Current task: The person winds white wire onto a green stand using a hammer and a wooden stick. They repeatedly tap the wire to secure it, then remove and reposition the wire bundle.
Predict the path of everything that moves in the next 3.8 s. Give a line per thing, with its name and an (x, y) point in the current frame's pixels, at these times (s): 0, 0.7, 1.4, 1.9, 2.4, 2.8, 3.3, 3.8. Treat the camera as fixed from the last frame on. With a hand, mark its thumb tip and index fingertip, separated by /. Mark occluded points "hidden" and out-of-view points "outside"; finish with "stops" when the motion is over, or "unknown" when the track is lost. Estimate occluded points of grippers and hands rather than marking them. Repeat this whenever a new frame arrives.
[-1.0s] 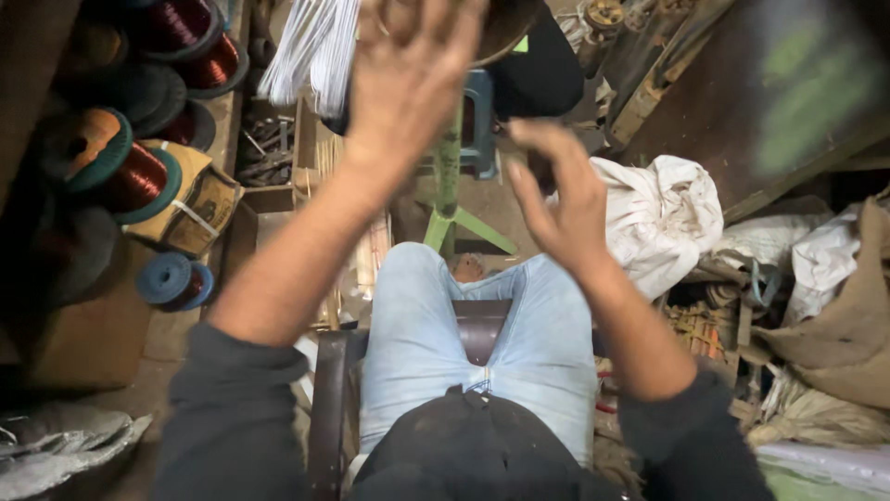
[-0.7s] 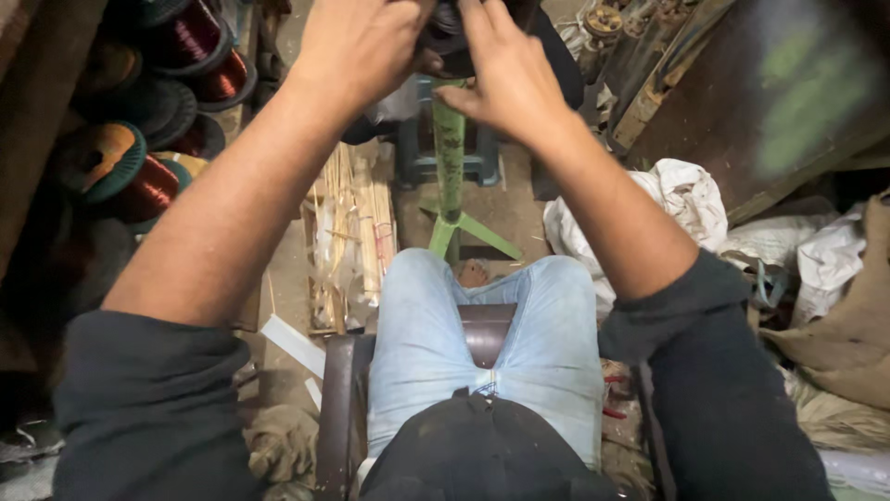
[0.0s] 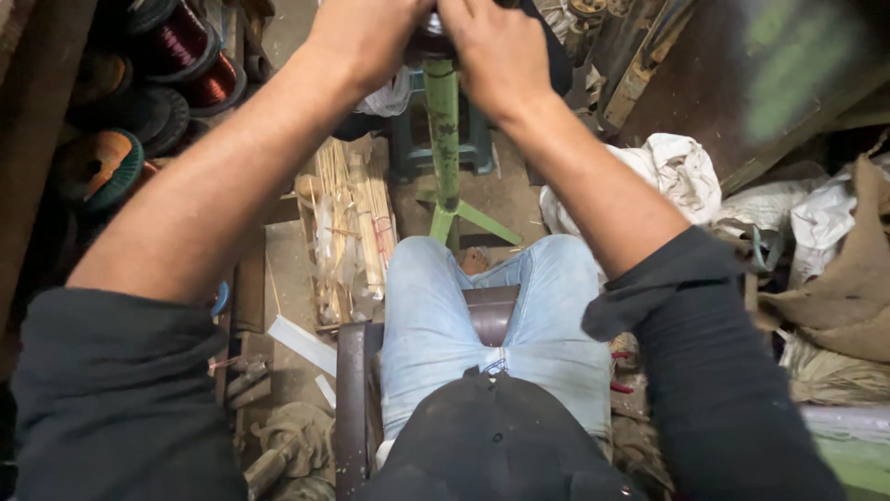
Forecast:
wooden-handled hammer: hidden hidden hidden hidden hidden hidden (345, 340) (335, 306)
right hand: (473, 46)/(454, 10) (440, 45)/(449, 10) unknown

